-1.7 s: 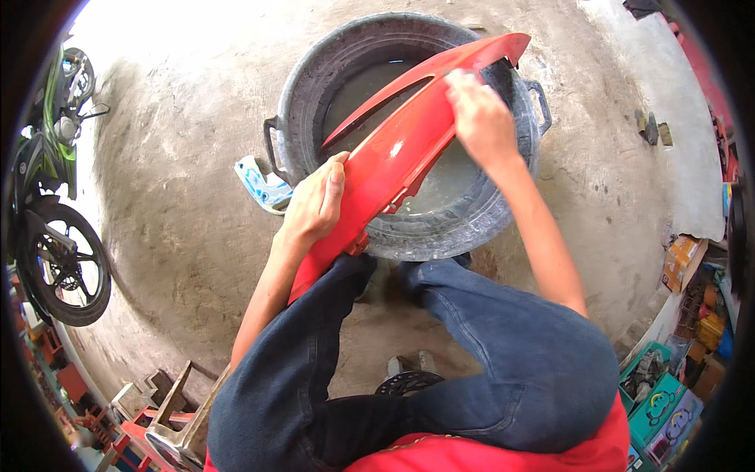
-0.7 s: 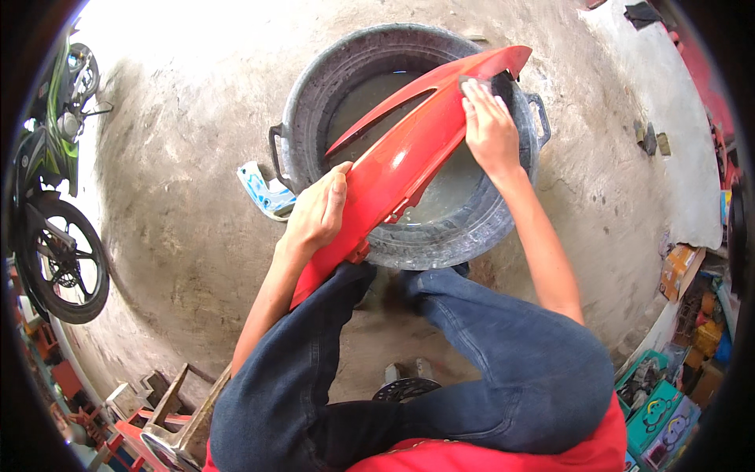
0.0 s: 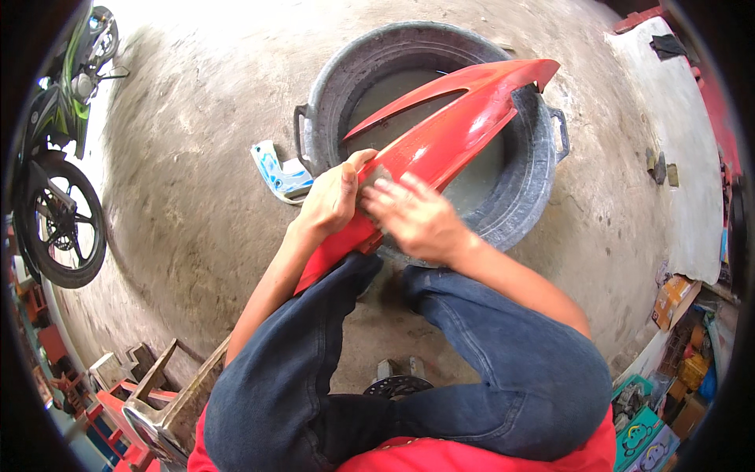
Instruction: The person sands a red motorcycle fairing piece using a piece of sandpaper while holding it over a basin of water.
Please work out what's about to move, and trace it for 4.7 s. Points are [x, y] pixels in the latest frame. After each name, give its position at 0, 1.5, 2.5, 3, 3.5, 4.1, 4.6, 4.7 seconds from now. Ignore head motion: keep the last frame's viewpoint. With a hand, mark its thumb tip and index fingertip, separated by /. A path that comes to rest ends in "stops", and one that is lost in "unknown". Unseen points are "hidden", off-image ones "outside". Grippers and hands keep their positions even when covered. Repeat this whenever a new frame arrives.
small gray piece of sandpaper: [376, 184] [399, 197] [485, 118] [396, 172] [445, 124] [514, 110] [466, 143] [421, 188]
left hand: [348, 167]/[368, 152] [364, 157]/[370, 153] [379, 169]/[369, 154] stops
right hand: [390, 219]/[371, 194] [410, 236]/[393, 213] [459, 152]/[459, 124] [415, 202]/[396, 177] [449, 154]/[436, 130] [500, 123]/[503, 106] [454, 170]/[455, 144] [420, 229]/[412, 201]

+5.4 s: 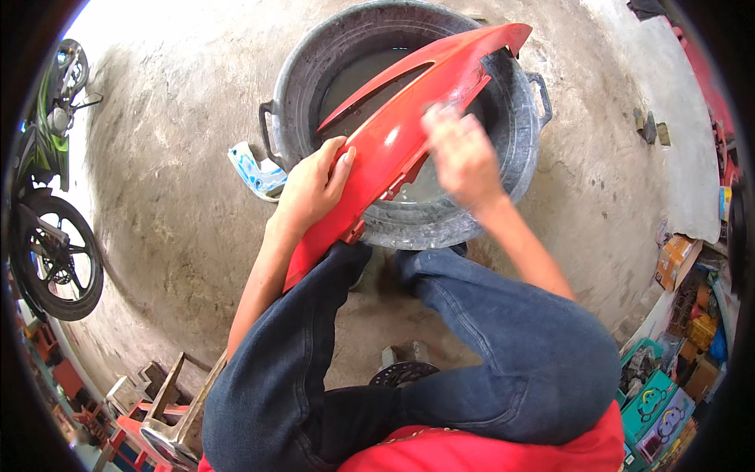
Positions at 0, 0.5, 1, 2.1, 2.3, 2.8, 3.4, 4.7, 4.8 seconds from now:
small gray piece of sandpaper: [438, 114] [373, 173] [371, 145] [383, 149] [393, 142] [455, 100] [461, 100] [465, 62] [459, 63]
left hand: [351, 157]/[342, 143] [350, 158]/[342, 144] [341, 150]/[343, 143] stops
right hand: [435, 150]/[428, 123] [397, 192]/[376, 169] [390, 174]/[372, 150] [402, 179]/[384, 156] [407, 176]/[388, 153] [453, 129]/[445, 103] [454, 129]/[448, 103] [458, 84]/[453, 60] [451, 88]/[447, 62]

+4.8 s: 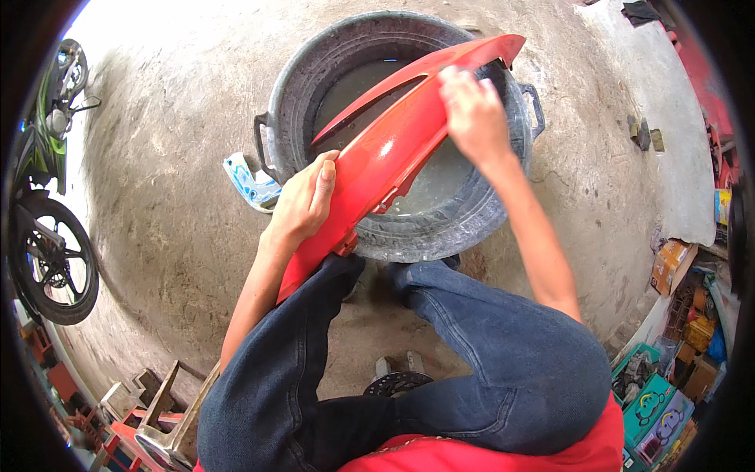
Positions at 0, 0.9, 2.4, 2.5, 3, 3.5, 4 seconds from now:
small gray piece of sandpaper: [452, 76] [445, 85] [451, 116] [404, 167] [387, 174] [376, 184] [375, 178]
right hand: [444, 100]/[440, 75] [448, 102]/[442, 85] [448, 146]/[442, 123] [411, 203]/[398, 179] [404, 204]/[385, 182] [394, 218]/[375, 199] [393, 203]/[376, 178]

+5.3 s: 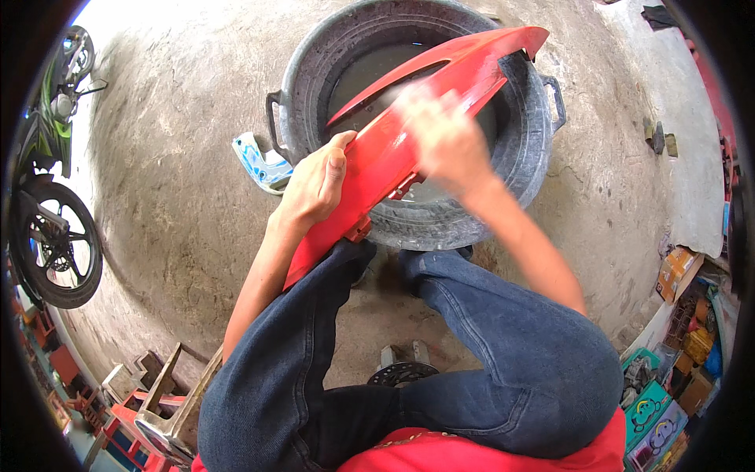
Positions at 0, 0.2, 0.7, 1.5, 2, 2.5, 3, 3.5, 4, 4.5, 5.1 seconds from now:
small gray piece of sandpaper: [410, 97] [362, 159] [405, 140] [419, 158] [425, 150] [402, 167] [384, 162] [363, 171] [369, 146] [416, 121] [404, 161]
right hand: [408, 130]/[403, 104] [382, 194]/[357, 169] [421, 174]/[399, 151] [426, 196]/[412, 172] [431, 189]/[419, 162] [416, 199]/[400, 175] [405, 194]/[382, 168] [386, 199]/[365, 174] [387, 176]/[368, 153] [425, 158]/[406, 132] [416, 199]/[400, 173]

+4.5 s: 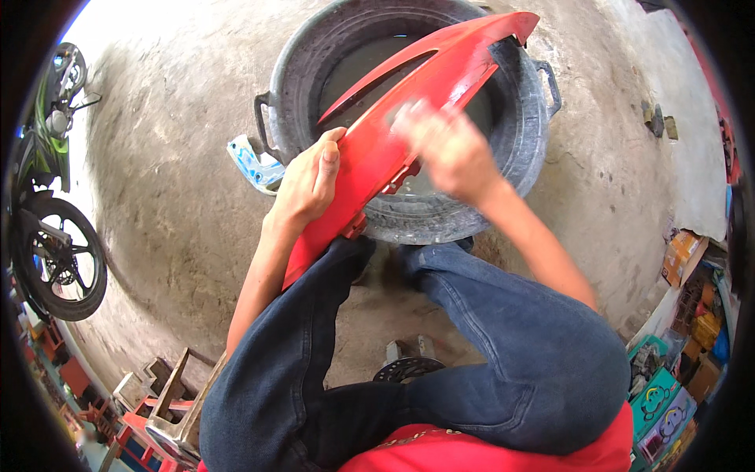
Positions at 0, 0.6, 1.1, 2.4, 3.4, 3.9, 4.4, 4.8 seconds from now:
small gray piece of sandpaper: [407, 113] [398, 154] [442, 125] [455, 103] [440, 70] [423, 111] [480, 82] [475, 84]
right hand: [419, 150]/[398, 124] [412, 192]/[394, 167] [446, 166]/[435, 139] [465, 128]/[448, 106] [401, 147]/[423, 72] [421, 180]/[413, 115] [484, 114]/[466, 78] [468, 117]/[464, 87]

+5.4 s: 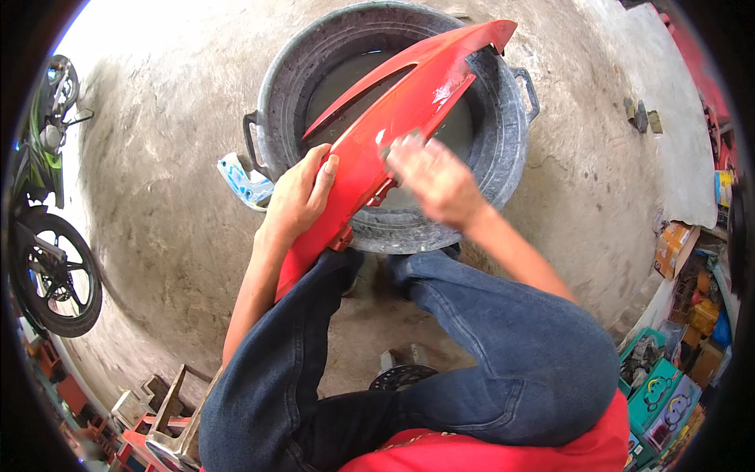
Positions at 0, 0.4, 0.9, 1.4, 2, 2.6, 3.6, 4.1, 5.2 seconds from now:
red motorcycle fairing panel: [383, 137] [383, 137] [383, 135] [381, 138] [359, 159] [366, 154] [389, 134] [396, 121] [400, 119]
small gray piece of sandpaper: [400, 146] [411, 140] [441, 87] [440, 55] [355, 159] [381, 118] [420, 67] [364, 124] [446, 70]
left hand: [331, 161]/[327, 148] [334, 162]/[328, 151] [333, 162]/[326, 147] [354, 175]/[329, 144] [297, 160]/[314, 145] [291, 214]/[284, 232] [327, 180]/[311, 196] [334, 169]/[321, 182] [317, 161]/[321, 167]
right hand: [419, 169]/[403, 140] [420, 174]/[405, 147] [438, 119]/[430, 92] [434, 79]/[431, 54] [379, 181]/[356, 151] [382, 154]/[370, 121] [409, 117]/[397, 80] [372, 162]/[355, 125] [436, 107]/[430, 72]

